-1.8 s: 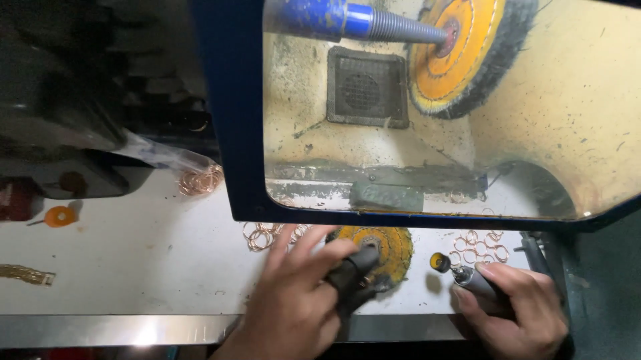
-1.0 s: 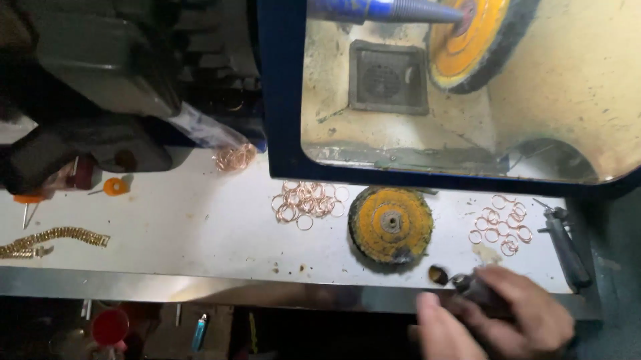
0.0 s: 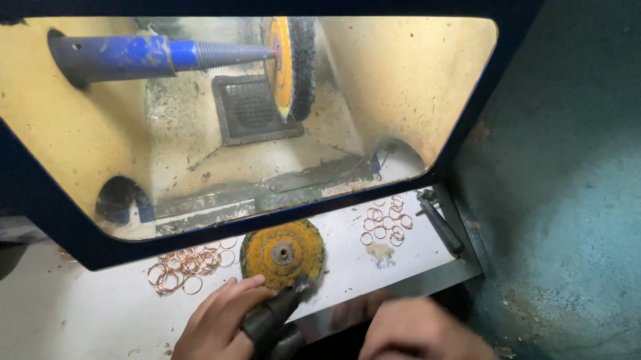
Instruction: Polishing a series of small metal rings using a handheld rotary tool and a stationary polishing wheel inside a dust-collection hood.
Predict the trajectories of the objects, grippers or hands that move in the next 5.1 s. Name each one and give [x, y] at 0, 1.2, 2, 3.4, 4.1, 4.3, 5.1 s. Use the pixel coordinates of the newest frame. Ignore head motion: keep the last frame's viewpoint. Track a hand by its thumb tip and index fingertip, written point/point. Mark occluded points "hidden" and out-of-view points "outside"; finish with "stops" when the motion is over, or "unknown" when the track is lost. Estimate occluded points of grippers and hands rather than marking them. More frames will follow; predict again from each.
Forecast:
left hand: [251, 326]/[273, 294] [266, 321]/[264, 279] [272, 326]/[273, 291] [285, 304]/[287, 292] [280, 308]/[289, 284] [278, 308]/[286, 287] [278, 313]/[282, 296]

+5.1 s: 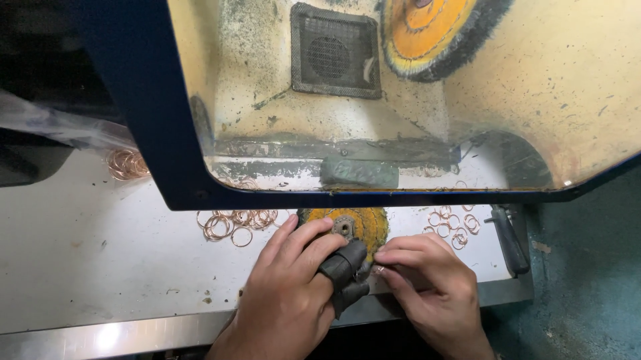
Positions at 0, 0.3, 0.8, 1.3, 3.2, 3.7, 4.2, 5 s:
handheld rotary tool with grey handpiece: hidden hidden hidden hidden hidden [427, 228] [437, 241] [410, 270]
small rose-gold metal ring: [373, 270] [365, 268] [363, 269] [360, 275] [359, 286] [368, 277] [375, 269] [366, 270]
left hand: [329, 293]/[337, 276] [329, 293]/[338, 277] [333, 292]/[345, 269] [333, 293]/[342, 273] [360, 300]/[358, 275] [367, 249]/[361, 234] [374, 280]/[372, 252] [328, 286]/[353, 265]
right hand: [380, 266]/[377, 260] [378, 271]/[379, 267] [368, 271]/[390, 257] [372, 283]/[388, 262] unknown

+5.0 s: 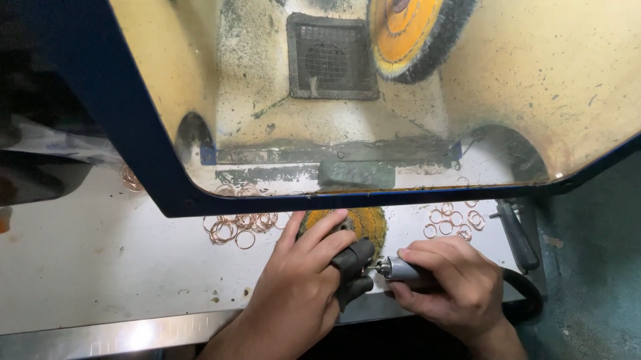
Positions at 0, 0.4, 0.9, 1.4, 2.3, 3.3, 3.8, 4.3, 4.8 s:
left hand: [329, 288]/[353, 267] [333, 287]/[351, 267] [336, 287]/[352, 267] [340, 284]/[361, 257] [337, 286]/[361, 257] [336, 286]/[359, 258] [333, 289]/[354, 264] [333, 288]/[354, 266] [331, 290]/[348, 272]

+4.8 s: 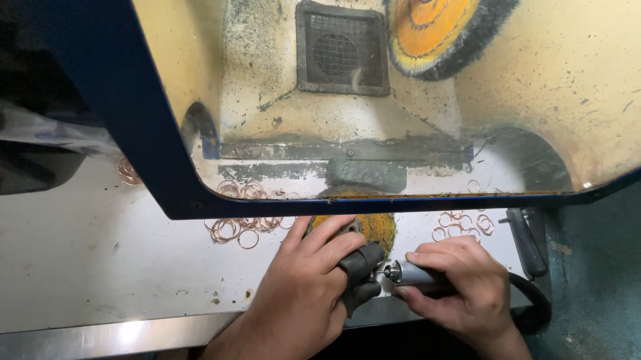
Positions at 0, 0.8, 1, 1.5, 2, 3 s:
handheld rotary tool with grey handpiece: [417, 274] [417, 275] [417, 275] [415, 273] [414, 274] [470, 268]
left hand: [337, 293]/[355, 275] [338, 291]/[368, 261] [335, 295]/[370, 260] [339, 293]/[372, 259] [335, 294]/[367, 264] [339, 295]/[356, 281]
right hand: [397, 286]/[413, 256] [398, 286]/[412, 256] [399, 287]/[413, 256] [397, 287]/[411, 255] [397, 286]/[411, 257] [442, 270]/[474, 252]

